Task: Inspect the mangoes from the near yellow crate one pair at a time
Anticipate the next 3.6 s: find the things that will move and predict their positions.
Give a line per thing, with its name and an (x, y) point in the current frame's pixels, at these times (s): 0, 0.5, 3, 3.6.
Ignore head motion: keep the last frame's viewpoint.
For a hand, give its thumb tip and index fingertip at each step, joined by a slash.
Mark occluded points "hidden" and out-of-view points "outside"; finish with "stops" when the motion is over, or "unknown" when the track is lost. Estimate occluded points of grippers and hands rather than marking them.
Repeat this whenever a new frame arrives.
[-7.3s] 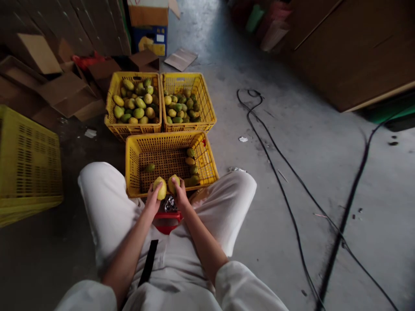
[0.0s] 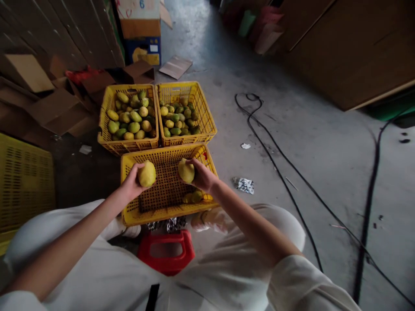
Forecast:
large yellow mango: (147, 175) (154, 181) stops
small yellow-green mango: (186, 171) (183, 177) (178, 174) (180, 177)
left hand: (146, 165)/(147, 164) (155, 170)/(154, 169) (162, 171)/(160, 172) (153, 171)/(156, 171)
right hand: (181, 161)/(182, 161) (181, 163)/(182, 167) (174, 164)/(175, 167) (179, 165)/(178, 169)

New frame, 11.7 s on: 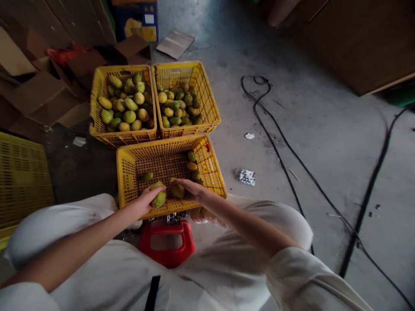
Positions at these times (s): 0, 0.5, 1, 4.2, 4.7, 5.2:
large yellow mango: (158, 195) (158, 198) (155, 182) (131, 175) (144, 184) (142, 186)
small yellow-green mango: (177, 188) (176, 105) hidden hidden hidden hidden
round green-yellow mango: hidden hidden hidden (136, 155) (140, 163) (146, 163)
left hand: (169, 187)/(160, 185) (169, 189)/(160, 190) (149, 167)/(154, 168) (138, 165)/(133, 165) (146, 169)/(146, 176) (143, 171)/(143, 175)
right hand: (168, 178)/(174, 178) (205, 126)/(192, 126) (196, 140)/(191, 138) (144, 162)/(137, 168) (138, 170)/(135, 169) (158, 161)/(159, 168)

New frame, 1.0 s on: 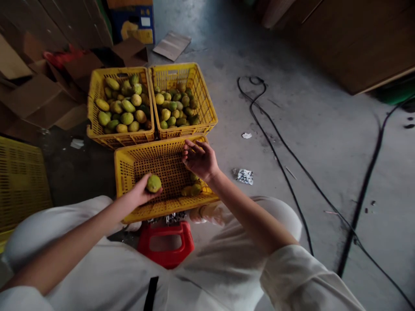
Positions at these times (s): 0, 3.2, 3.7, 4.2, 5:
large yellow mango: (154, 183) (129, 177) (142, 186) (140, 187) (150, 221)
round green-yellow mango: hidden (134, 157) (138, 165) (144, 165) (193, 215)
left hand: (147, 169)/(152, 169) (136, 167)/(131, 167) (144, 170)/(144, 178) (141, 172)/(141, 176) (145, 202)/(144, 202)
right hand: (193, 141)/(188, 139) (142, 164)/(136, 169) (137, 171)/(134, 170) (156, 162)/(158, 169) (195, 196)/(188, 196)

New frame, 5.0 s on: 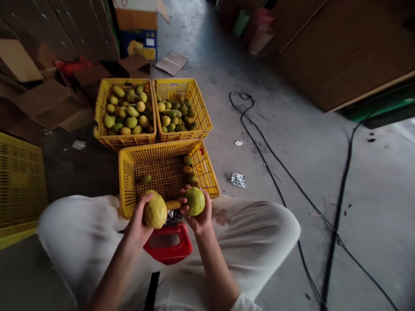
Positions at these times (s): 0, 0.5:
large yellow mango: (155, 210) (160, 222)
left hand: (151, 193)/(149, 193) (154, 201)/(160, 201)

